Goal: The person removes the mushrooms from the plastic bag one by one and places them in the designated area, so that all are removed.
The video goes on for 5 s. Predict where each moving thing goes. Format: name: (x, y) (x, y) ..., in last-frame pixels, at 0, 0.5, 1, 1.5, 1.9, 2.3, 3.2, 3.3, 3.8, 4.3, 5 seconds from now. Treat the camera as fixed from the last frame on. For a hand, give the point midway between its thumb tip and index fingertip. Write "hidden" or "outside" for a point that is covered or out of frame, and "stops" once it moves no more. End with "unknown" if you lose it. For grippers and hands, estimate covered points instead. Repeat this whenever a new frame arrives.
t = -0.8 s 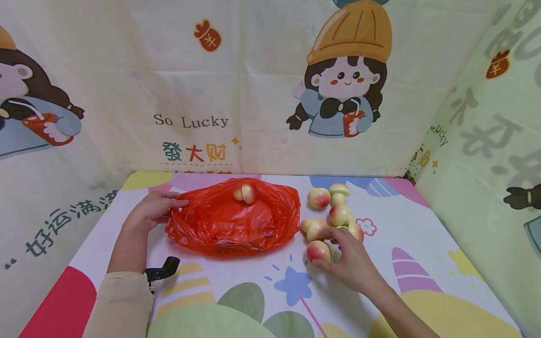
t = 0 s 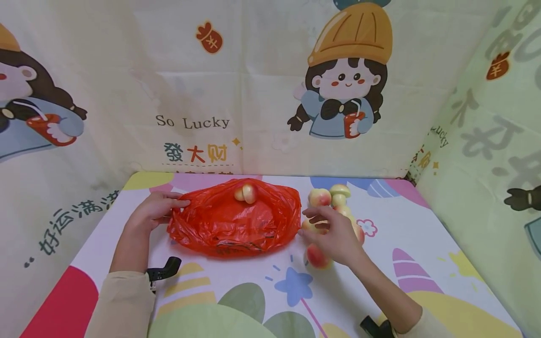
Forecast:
right hand: (302, 225) (285, 211) (267, 198) (255, 194) (246, 191) (244, 188) (241, 190) (241, 190) (240, 189) (240, 190) (247, 196)

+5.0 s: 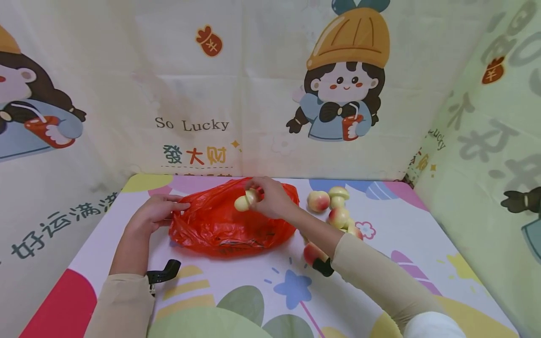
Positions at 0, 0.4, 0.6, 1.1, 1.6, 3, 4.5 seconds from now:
cream toy mushroom: (246, 201) (252, 208) (259, 211) (278, 218) (293, 229) (346, 241) (340, 262)
right hand: (246, 198) (254, 205) (261, 208) (279, 215) (294, 226) (350, 238) (343, 259)

